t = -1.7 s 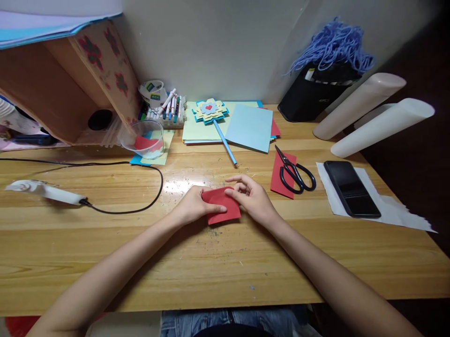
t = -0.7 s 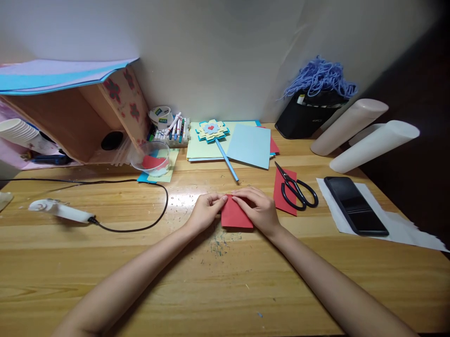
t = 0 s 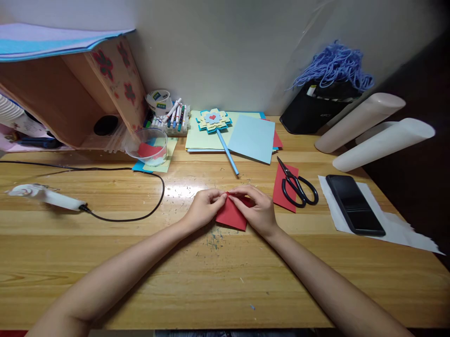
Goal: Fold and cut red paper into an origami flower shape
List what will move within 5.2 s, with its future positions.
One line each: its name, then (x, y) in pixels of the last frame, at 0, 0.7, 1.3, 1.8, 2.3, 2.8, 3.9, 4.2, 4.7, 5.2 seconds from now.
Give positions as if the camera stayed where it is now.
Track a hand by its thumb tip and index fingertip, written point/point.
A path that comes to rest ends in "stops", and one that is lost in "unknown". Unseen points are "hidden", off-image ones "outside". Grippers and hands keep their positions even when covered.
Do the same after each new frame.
folded red paper square: (233, 212) (232, 217) (232, 215) (227, 225) (226, 225) (224, 224) (226, 196) (227, 194) (224, 185) (217, 182)
left hand: (229, 195)/(229, 204) (230, 194)/(225, 208) (229, 195)/(224, 208) (231, 203)/(228, 213) (234, 204)/(225, 211) (234, 211)/(224, 214) (230, 199)/(226, 194) (231, 201)/(225, 190) (228, 191)/(222, 183) (227, 189)/(223, 182)
right hand: (233, 197)/(231, 194) (234, 203)/(229, 203) (238, 191)/(230, 194) (234, 212)/(237, 214) (234, 213)/(236, 218) (232, 215)/(234, 219) (238, 195)/(237, 196) (237, 198)/(237, 196) (228, 211)/(227, 200) (239, 195)/(240, 192)

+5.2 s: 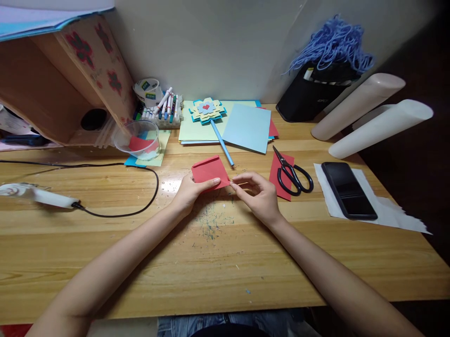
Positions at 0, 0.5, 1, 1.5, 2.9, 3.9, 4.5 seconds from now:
folded red paper square: (211, 174) (213, 175) (210, 173) (213, 174) (225, 199) (224, 194) (229, 179)
left hand: (221, 181)/(218, 174) (222, 182)/(220, 175) (221, 181)/(218, 176) (224, 183)/(217, 179) (227, 190)/(226, 198) (216, 177)/(222, 187) (222, 180)/(228, 189)
right hand: (233, 186)/(234, 183) (233, 187)/(232, 184) (229, 188)/(229, 187) (223, 191)/(230, 195) (232, 185)/(230, 190) (237, 184)/(237, 187) (238, 196)/(228, 194)

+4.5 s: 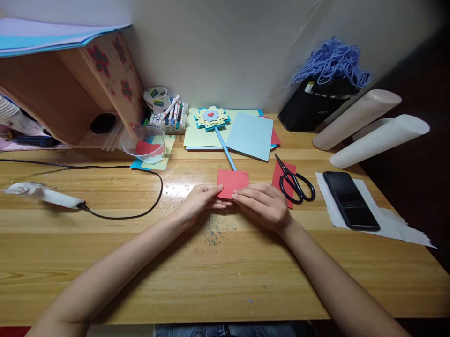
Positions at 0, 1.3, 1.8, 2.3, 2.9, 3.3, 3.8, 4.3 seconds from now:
left hand: (226, 186)/(231, 195) (233, 197)/(235, 194) (233, 201)/(236, 191) (233, 200)/(236, 188) (233, 201)/(231, 189) (234, 201)/(231, 189) (234, 196)/(227, 185) (236, 199)/(234, 191)
right hand: (242, 202)/(232, 200) (235, 201)/(234, 202) (235, 201)/(234, 202) (235, 202)/(234, 203) (234, 202)/(233, 204) (234, 200)/(235, 201) (235, 193)/(243, 177) (236, 191)/(238, 185)

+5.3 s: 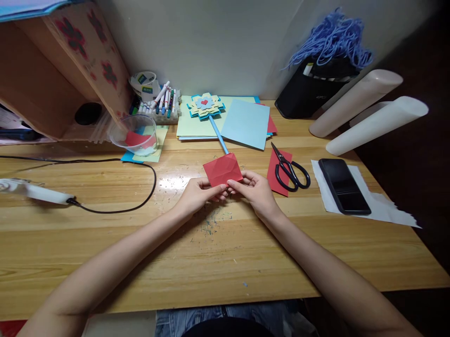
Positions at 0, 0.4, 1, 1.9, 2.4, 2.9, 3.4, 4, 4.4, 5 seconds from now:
folded red paper square: (223, 171) (222, 170) (224, 172) (227, 205) (223, 197) (223, 200) (223, 200) (225, 203) (225, 203) (223, 197)
left hand: (228, 186)/(228, 186) (227, 184)/(226, 185) (229, 186)/(226, 188) (220, 195)/(214, 199) (224, 182)/(223, 186) (221, 182)/(221, 189) (222, 181)/(223, 187) (222, 185)/(222, 191) (221, 184)/(219, 192) (219, 177)/(215, 189)
right hand: (229, 182)/(231, 178) (232, 177)/(231, 178) (230, 184)/(231, 177) (227, 188)/(226, 184) (227, 183)/(228, 182) (227, 184)/(227, 184) (226, 183)/(226, 181) (227, 185)/(224, 185) (226, 188)/(223, 187) (233, 186)/(226, 185)

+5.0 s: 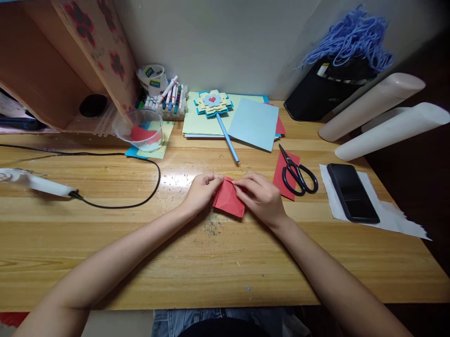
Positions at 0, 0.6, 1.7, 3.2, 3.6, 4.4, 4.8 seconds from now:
left hand: (225, 177)/(220, 189) (230, 180)/(222, 186) (235, 185)/(228, 188) (233, 185)/(232, 186) (234, 187)/(233, 188) (233, 186)/(230, 189) (232, 183)/(230, 188)

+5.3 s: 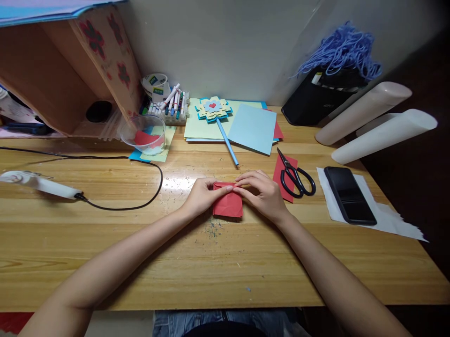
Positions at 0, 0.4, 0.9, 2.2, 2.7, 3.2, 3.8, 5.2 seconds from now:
folded red paper square: (228, 200) (227, 200) (226, 201) (233, 196) (233, 194) (247, 175) (241, 181) (240, 178)
left hand: (234, 187)/(232, 188) (234, 187)/(231, 190) (232, 188)/(226, 193) (233, 184)/(228, 188) (230, 184)/(229, 190) (225, 174)/(230, 193) (233, 188)/(231, 199) (234, 194)/(235, 201)
right hand: (237, 189)/(236, 188) (236, 188)/(236, 188) (233, 188)/(235, 190) (239, 185)/(237, 183) (239, 183)/(239, 184) (252, 187)/(245, 186) (237, 195)/(232, 195) (234, 194)/(236, 195)

